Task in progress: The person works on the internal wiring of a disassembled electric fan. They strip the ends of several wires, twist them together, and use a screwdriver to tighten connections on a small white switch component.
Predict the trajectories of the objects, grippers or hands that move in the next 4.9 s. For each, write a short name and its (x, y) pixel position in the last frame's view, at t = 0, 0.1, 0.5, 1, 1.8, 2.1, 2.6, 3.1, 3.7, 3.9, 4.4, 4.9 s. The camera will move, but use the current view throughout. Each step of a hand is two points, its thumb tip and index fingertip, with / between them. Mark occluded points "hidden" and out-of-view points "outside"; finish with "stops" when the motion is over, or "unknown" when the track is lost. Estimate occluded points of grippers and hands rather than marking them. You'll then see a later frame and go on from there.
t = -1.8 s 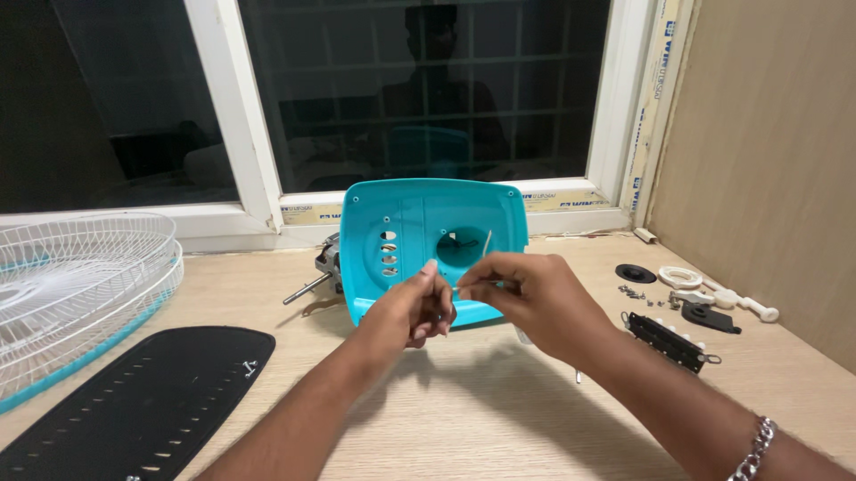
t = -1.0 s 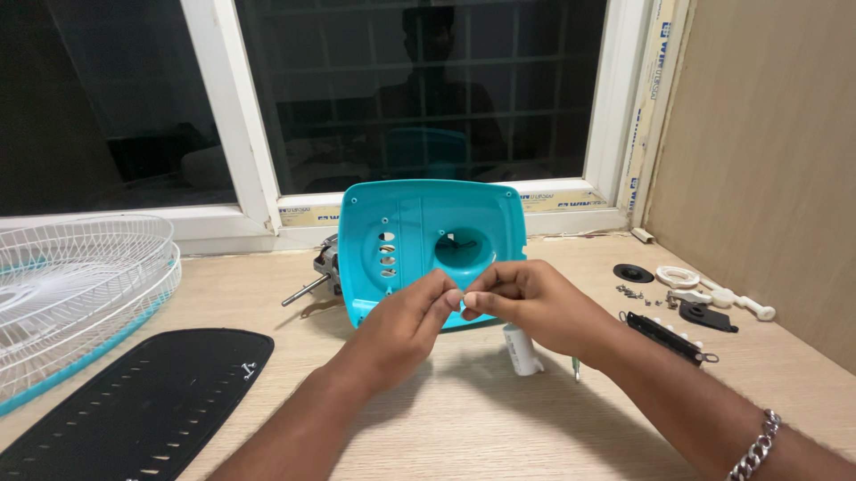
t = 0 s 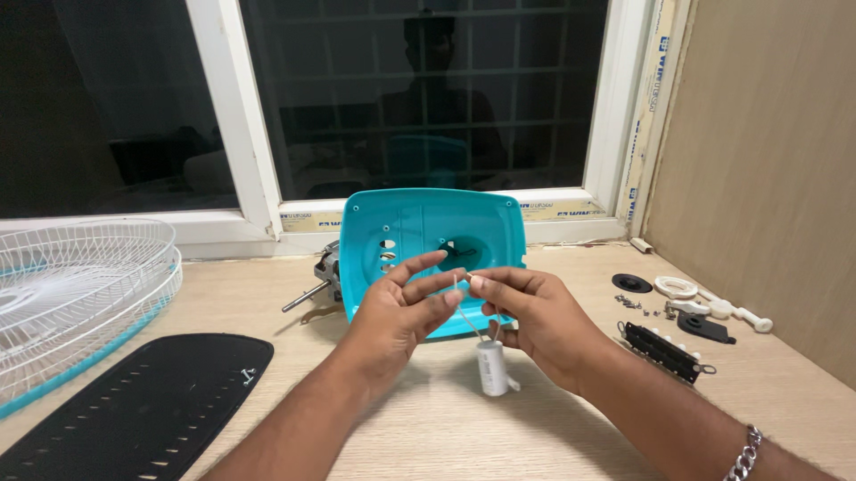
white cylindrical capacitor with wires: (492, 369) (497, 368) (491, 364) (495, 365) (495, 367) (508, 383) (515, 392) (513, 393) (492, 377) (501, 364) hidden hidden
left hand: (455, 295)/(444, 258) (459, 296)/(444, 259) (454, 287)/(440, 262) (457, 288)/(440, 262) (454, 287)/(459, 259) (464, 306)/(475, 283) (460, 304)/(470, 300) (459, 301)/(471, 298) (445, 285)/(443, 290) (449, 286)/(446, 292) (451, 288)/(449, 296) (439, 265)/(448, 258)
right hand: (480, 280)/(467, 286) (481, 282)/(468, 285) (479, 283)/(466, 286) (478, 283)/(465, 291) (483, 274)/(474, 305) (478, 292)/(472, 313) (476, 302)/(484, 326) (479, 301)/(482, 326) (473, 290)/(466, 329) (472, 288)/(464, 317) (470, 298)/(470, 292) (494, 279)/(488, 280)

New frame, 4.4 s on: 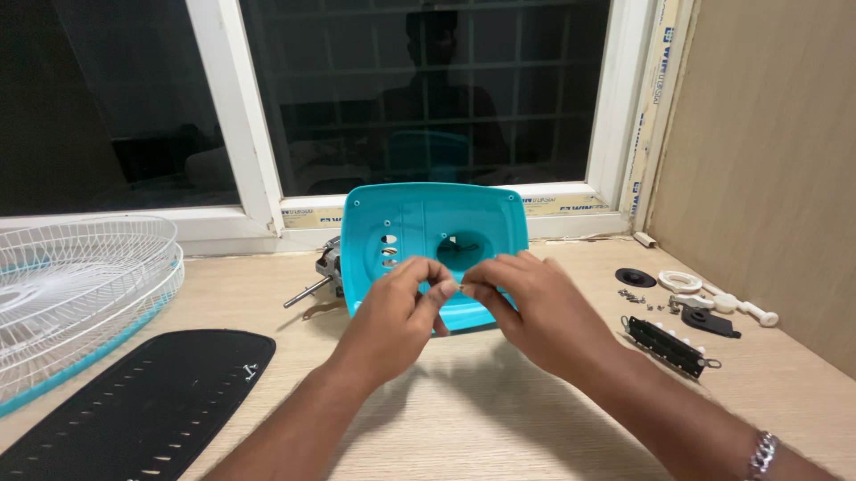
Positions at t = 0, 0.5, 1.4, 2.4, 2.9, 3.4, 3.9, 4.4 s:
white cylindrical capacitor with wires: hidden hidden hidden (541, 356) (541, 356) (538, 346) (536, 338) (530, 345)
left hand: (451, 285)/(449, 293) (439, 262)/(448, 255) (454, 283)/(452, 287) (461, 298)/(466, 281) (458, 303)/(456, 286) (454, 299)/(452, 301) (456, 296)/(454, 279) (458, 298)/(459, 292)
right hand: (470, 295)/(470, 289) (494, 276)/(488, 277) (474, 291)/(470, 283) (483, 284)/(521, 309) (479, 286)/(501, 317) (477, 301)/(469, 290) (481, 286)/(477, 289) (469, 290)/(468, 304)

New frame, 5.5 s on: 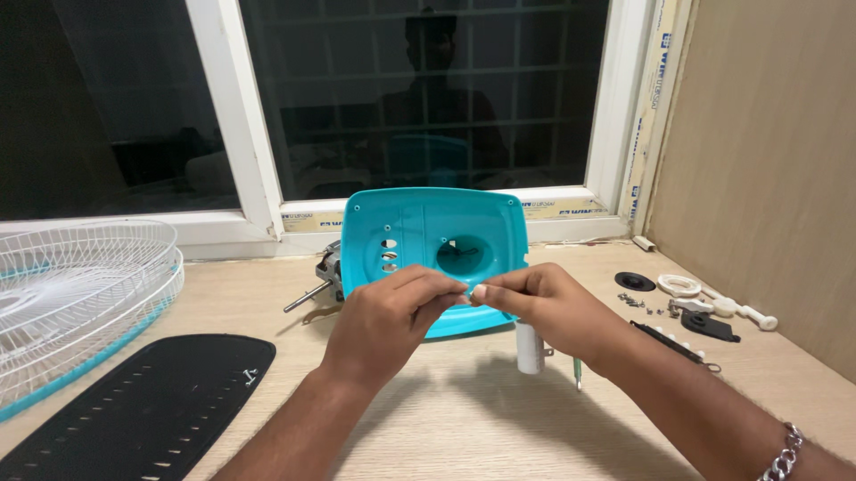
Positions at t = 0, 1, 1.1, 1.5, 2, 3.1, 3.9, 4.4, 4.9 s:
white cylindrical capacitor with wires: (530, 347) (531, 344) (528, 346) (523, 342) hidden (518, 330) (518, 342) (519, 338) (521, 335)
left hand: (460, 301)/(456, 289) (463, 305)/(463, 289) (464, 307)/(462, 294) (462, 302)/(459, 301) (448, 286)/(466, 299) (466, 282)/(468, 271) (458, 286)/(447, 258) (457, 294)/(434, 274) (454, 285)/(438, 256)
right hand: (480, 294)/(475, 306) (480, 287)/(476, 300) (476, 288)/(470, 302) (477, 298)/(475, 298) (487, 289)/(484, 279) (487, 283)/(482, 268) (481, 286)/(475, 287) (478, 308)/(479, 302) (483, 293)/(483, 290)

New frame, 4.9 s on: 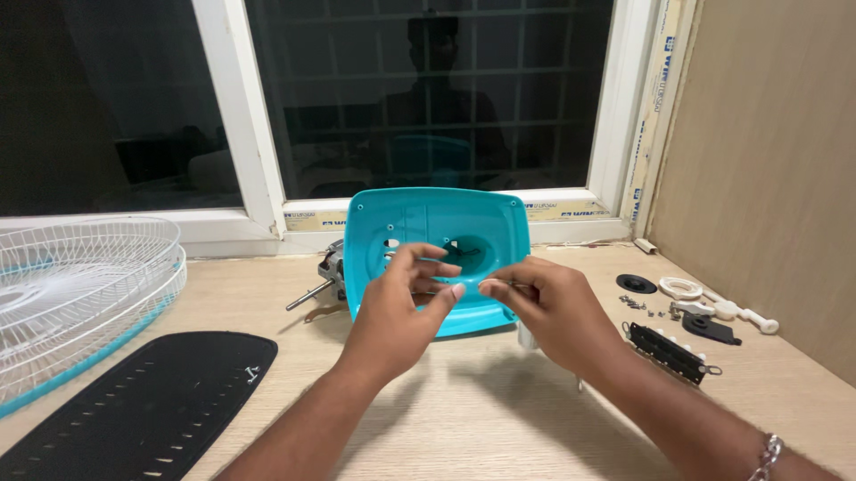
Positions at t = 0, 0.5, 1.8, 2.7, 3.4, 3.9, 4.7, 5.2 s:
white cylindrical capacitor with wires: (527, 335) (524, 355) (510, 334) hidden (483, 358) (485, 348) (484, 341) (484, 341)
black switch block with white buttons: (666, 353) (666, 353) (666, 353) (666, 353) (666, 353) (668, 323) (483, 274) (462, 273)
left hand: (460, 285)/(444, 256) (469, 300)/(470, 293) (516, 354)/(500, 326) (577, 425)/(586, 399) (659, 433)/(671, 384) (492, 366)/(485, 331) (449, 273)/(461, 263) (431, 269)/(434, 261)
right hand: (488, 294)/(488, 291) (482, 294)/(475, 318) (507, 258)/(495, 274) (530, 268)/(554, 284) (588, 286)/(611, 289) (637, 322)/(637, 309) (487, 269)/(486, 259) (517, 253)/(487, 286)

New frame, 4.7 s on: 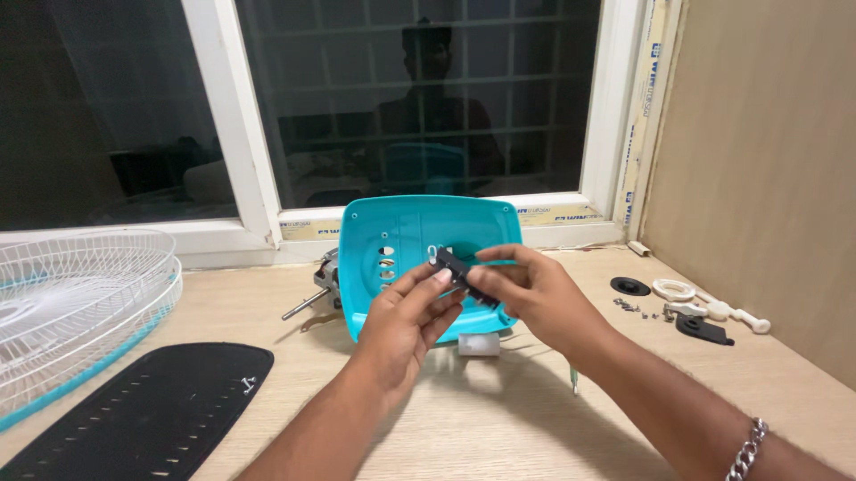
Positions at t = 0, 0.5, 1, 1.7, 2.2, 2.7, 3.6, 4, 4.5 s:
black switch block with white buttons: (465, 277) (446, 276) (456, 284) (456, 275) (457, 279) (458, 277) (432, 288) (430, 287) (453, 287)
green-handled screwdriver: (574, 378) hidden hidden hidden hidden hidden (568, 357) (563, 304) (531, 247)
left hand: (440, 278)/(451, 268) (422, 274)/(426, 267) (437, 282)/(445, 265) (453, 292)/(447, 268) (448, 282)/(443, 266) (438, 271)/(443, 263) (426, 283)/(423, 278) (427, 282)/(433, 279) (449, 284)/(448, 274)
right hand: (477, 273)/(476, 263) (507, 256)/(479, 290) (487, 291)/(478, 279) (494, 274)/(482, 263) (492, 274)/(479, 266) (488, 266)/(480, 269) (549, 340)/(591, 333) (553, 285)/(562, 295) (543, 241)/(543, 232)

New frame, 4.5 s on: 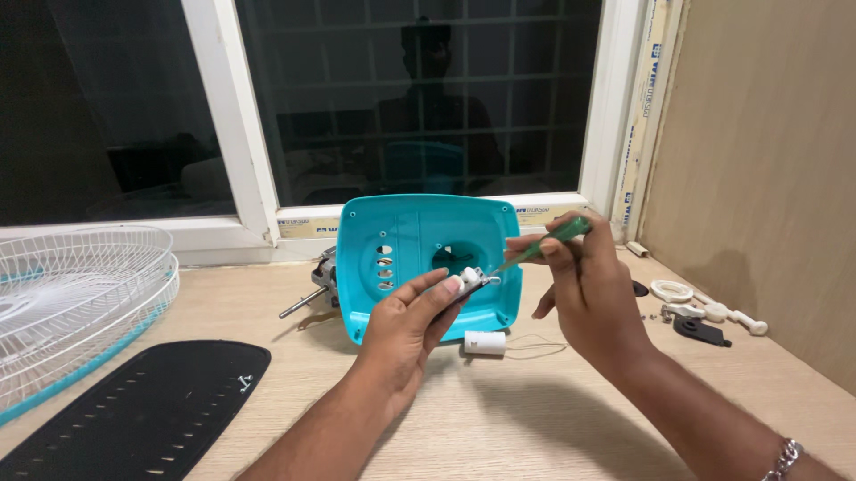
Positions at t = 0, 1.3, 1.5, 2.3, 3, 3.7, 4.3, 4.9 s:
black switch block with white buttons: (461, 286) (458, 285) (459, 285) (411, 285) (445, 292) stops
green-handled screwdriver: (538, 247) (547, 253) (533, 256) (535, 255) (531, 251) (510, 269) (497, 276) (493, 276)
left hand: (454, 283)/(453, 273) (447, 282)/(448, 275) (448, 283)/(447, 274) (399, 264)/(397, 262) (442, 276)/(452, 276) (453, 280)/(452, 266) (454, 282)/(459, 276) (452, 279)/(453, 276)
right hand: (550, 241)/(550, 232) (574, 240)/(554, 244) (550, 245)/(536, 246) (569, 247)/(536, 251) (557, 237)/(540, 239) (523, 253)/(508, 258) (507, 269)/(504, 265) (497, 284)/(498, 266)

